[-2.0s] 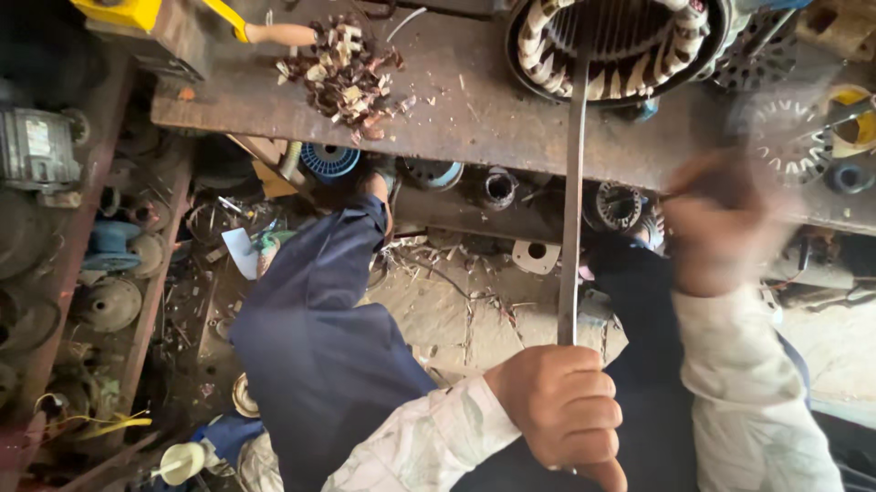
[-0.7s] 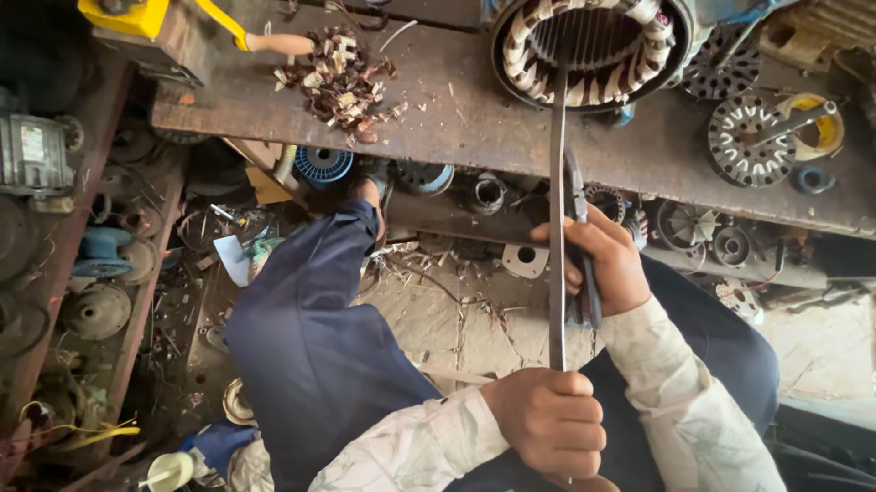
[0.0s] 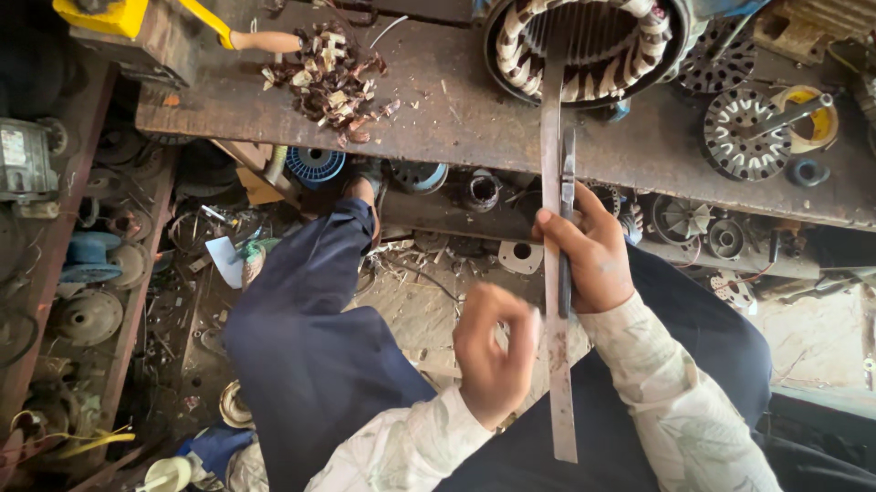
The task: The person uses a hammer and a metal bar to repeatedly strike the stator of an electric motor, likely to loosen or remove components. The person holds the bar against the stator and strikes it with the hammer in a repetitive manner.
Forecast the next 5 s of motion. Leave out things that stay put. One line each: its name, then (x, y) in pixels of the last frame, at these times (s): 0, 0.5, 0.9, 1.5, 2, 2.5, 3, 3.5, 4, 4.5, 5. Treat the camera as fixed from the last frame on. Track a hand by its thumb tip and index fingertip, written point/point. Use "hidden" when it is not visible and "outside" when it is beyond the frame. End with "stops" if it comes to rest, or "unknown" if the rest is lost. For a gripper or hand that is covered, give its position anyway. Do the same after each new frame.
long flat metal bar: (553, 239) (552, 244) (548, 231) (550, 236) (549, 220) (560, 223) (560, 209) (565, 190) (564, 188) (578, 182) (565, 194)
dark steel pliers: (567, 219) (569, 217) (599, 205) (636, 180) (693, 158) (767, 140) (795, 136) (622, 162) (607, 164) (629, 153) (647, 185)
left hand: (545, 321)/(536, 322) (547, 315)/(562, 340) (541, 301)/(557, 327) (540, 284)/(556, 318) (550, 269)/(566, 301) (557, 257)/(574, 288) (556, 240)/(574, 270) (559, 217)/(578, 246) (558, 206)/(580, 235) (576, 204)/(595, 228) (566, 237)/(594, 249)
right hand: (543, 217)/(547, 181) (557, 201)/(546, 203) (581, 212)/(572, 189) (613, 217)/(634, 138) (628, 207)/(648, 98) (659, 186)/(703, 88) (656, 185)/(664, 168) (646, 182)/(655, 166) (693, 165)/(707, 139) (635, 182)/(652, 107) (629, 205)/(666, 128)

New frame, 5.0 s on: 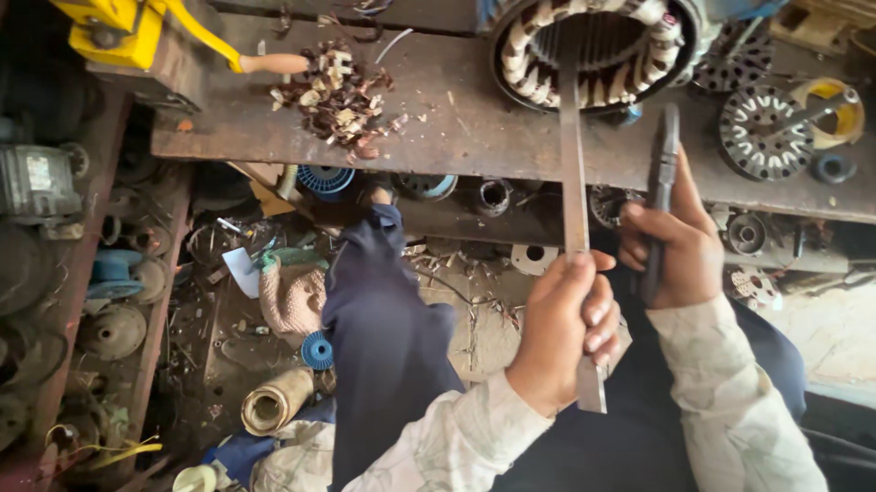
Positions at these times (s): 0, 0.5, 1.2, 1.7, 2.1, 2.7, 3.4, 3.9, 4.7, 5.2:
long flat metal bar: (576, 212) (573, 220) (558, 232) (557, 237) (550, 243) (576, 238) (573, 214) (580, 204) (576, 186) (580, 216)
dark steel pliers: (660, 198) (691, 197) (792, 180) (809, 184) (823, 141) outside (601, 199) (620, 166) (605, 167) (610, 216)
left hand: (579, 256)/(607, 267) (572, 273)/(597, 290) (551, 278)/(576, 304) (545, 293)/(568, 321) (539, 296)/(562, 308) (565, 276)/(591, 297) (565, 240)/(590, 260) (573, 227)/(599, 248) (572, 215)/(599, 232) (577, 280)/(605, 300)
right hand: (642, 220)/(679, 139) (675, 215)/(714, 128) (699, 183)/(735, 148) (671, 193)/(733, 116) (728, 195)/(840, 92) (769, 190)/outside (607, 225)/(604, 139) (634, 211)/(641, 112) (618, 219)/(617, 127) (600, 262)/(615, 174)

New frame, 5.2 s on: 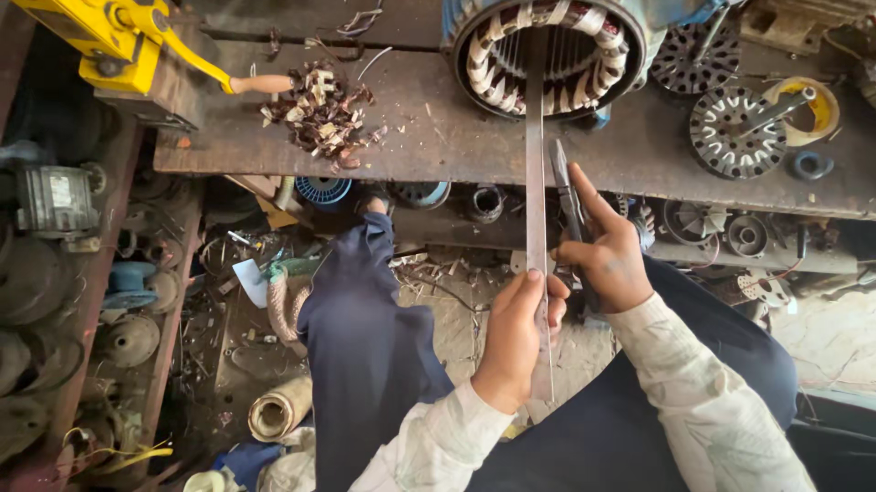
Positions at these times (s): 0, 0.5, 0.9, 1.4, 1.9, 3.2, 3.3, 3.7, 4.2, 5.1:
long flat metal bar: (537, 212) (532, 223) (519, 225) (514, 233) (518, 240) (511, 236) (512, 235) (504, 229) (524, 223) (530, 200)
dark steel pliers: (571, 212) (570, 216) (723, 153) (677, 129) (708, 136) (538, 198) (547, 197) (532, 192) (551, 189) (592, 181)
left hand: (536, 273)/(564, 292) (536, 291)/(562, 317) (517, 291)/(540, 316) (509, 306)/(532, 332) (519, 313)/(541, 341) (505, 296)/(525, 333) (503, 294)/(523, 333) (501, 282)/(522, 320) (512, 261)/(536, 296) (527, 229)/(551, 257)
right hand: (562, 256)/(574, 171) (558, 258)/(572, 176) (649, 191)/(727, 105) (616, 193)/(681, 99) (636, 194)/(692, 112) (542, 231)/(547, 161) (544, 241)/(560, 151) (540, 231)/(540, 155) (551, 220)/(561, 127) (587, 216)/(592, 130)

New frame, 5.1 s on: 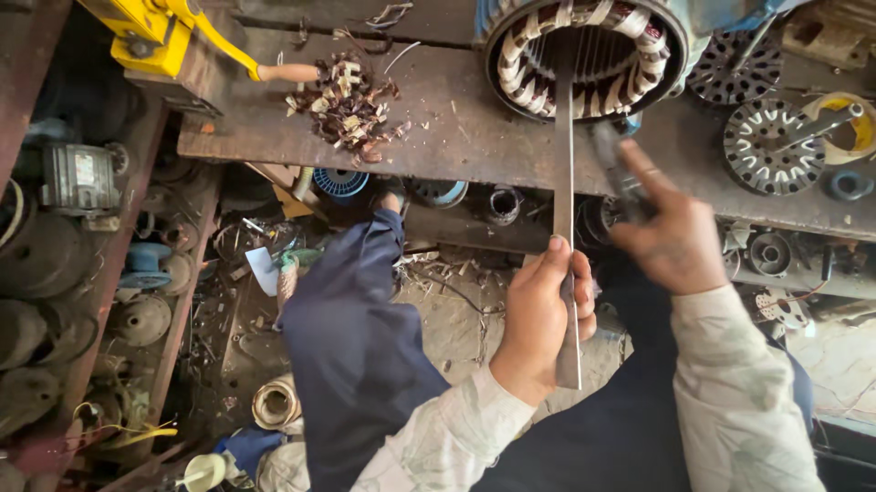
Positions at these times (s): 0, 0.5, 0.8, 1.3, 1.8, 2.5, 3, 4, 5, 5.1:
long flat metal bar: (564, 208) (562, 213) (558, 213) (563, 205) (569, 205) (575, 206) (547, 235) (542, 244) (549, 249) (550, 248)
dark steel pliers: (627, 191) (635, 187) (642, 190) (701, 176) (733, 165) (682, 164) (581, 225) (729, 189) (679, 214) (675, 216)
left hand: (558, 236)/(581, 267) (556, 254)/(578, 291) (555, 255)/(577, 296) (558, 241)/(579, 274) (570, 235)/(588, 269) (567, 257)/(586, 292) (546, 298)/(563, 333) (538, 315)/(559, 354) (546, 323)/(566, 367) (549, 325)/(569, 368)
right hand: (619, 227)/(632, 138) (622, 236)/(656, 147) (625, 236)/(664, 147) (642, 227)/(710, 132) (628, 222)/(659, 124) (606, 232)/(629, 161) (581, 279)/(578, 184) (690, 209)/(768, 130) (649, 238)/(707, 155) (649, 238)/(706, 158)

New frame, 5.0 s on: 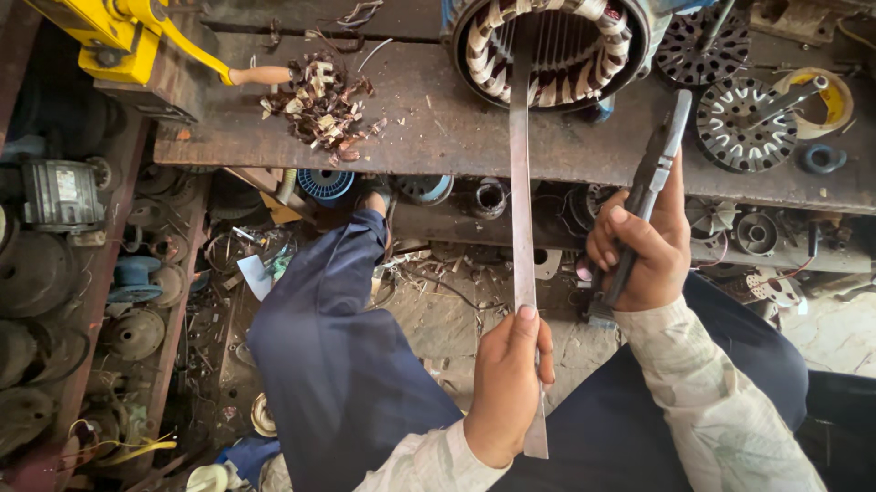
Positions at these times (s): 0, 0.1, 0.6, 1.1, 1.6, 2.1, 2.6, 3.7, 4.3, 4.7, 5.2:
dark steel pliers: (646, 191) (643, 194) (648, 198) (643, 201) (634, 204) (634, 199) (630, 203) (618, 204) (666, 162) (595, 175) (562, 207)
left hand: (524, 309)/(547, 351) (527, 310)/(550, 352) (519, 306)/(540, 345) (518, 305)/(540, 343) (515, 305)/(536, 343) (517, 303)/(538, 343) (516, 305)/(537, 345) (516, 307)/(537, 347) (514, 305)/(536, 342) (500, 300)/(519, 338) (501, 300)/(517, 335)
right hand: (617, 216)/(670, 132) (617, 216)/(670, 134) (618, 215)/(674, 140) (615, 219)/(670, 142) (609, 221)/(663, 140) (609, 221)/(660, 141) (607, 221)/(657, 143) (595, 225)/(637, 146) (624, 193)/(678, 107) (588, 235)/(615, 144) (563, 260)/(574, 170)

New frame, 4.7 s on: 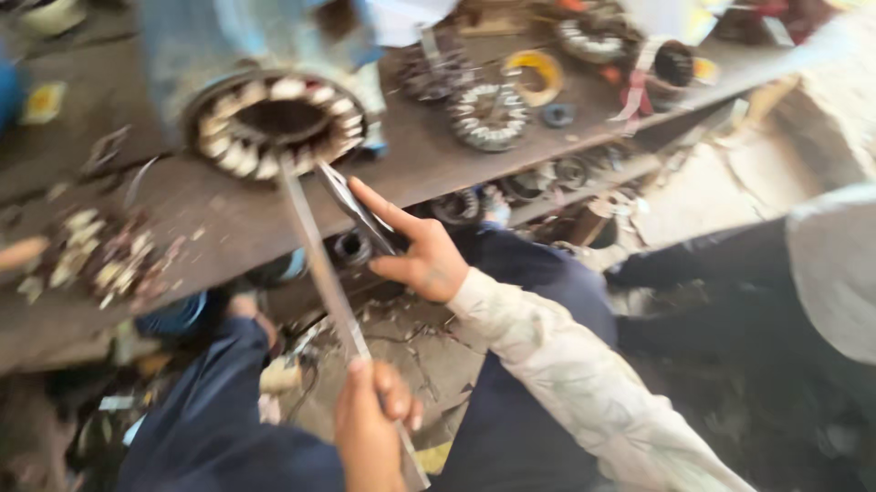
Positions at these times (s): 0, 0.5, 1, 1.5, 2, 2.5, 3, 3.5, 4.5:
long flat metal bar: (335, 301) (340, 308) (327, 302) (328, 315) (324, 315) (314, 319) (312, 316) (302, 329) (356, 301)
dark steel pliers: (367, 221) (350, 262) (354, 268) (349, 267) (353, 254) (390, 222) (333, 256) (322, 268) (430, 248)
left hand: (350, 367)/(383, 390) (349, 367)/(379, 390) (344, 364)/(381, 389) (347, 370)/(380, 394) (345, 380)/(379, 405) (338, 389)/(374, 404) (336, 392)/(370, 413) (324, 398)/(356, 421) (380, 387)/(381, 446)
right hand: (390, 273)/(369, 190) (379, 305)/(341, 228) (375, 308)/(342, 232) (369, 299)/(332, 221) (366, 288)/(338, 204) (378, 249)/(392, 159) (349, 300)/(314, 215) (350, 295)/(310, 217) (420, 276)/(414, 192)

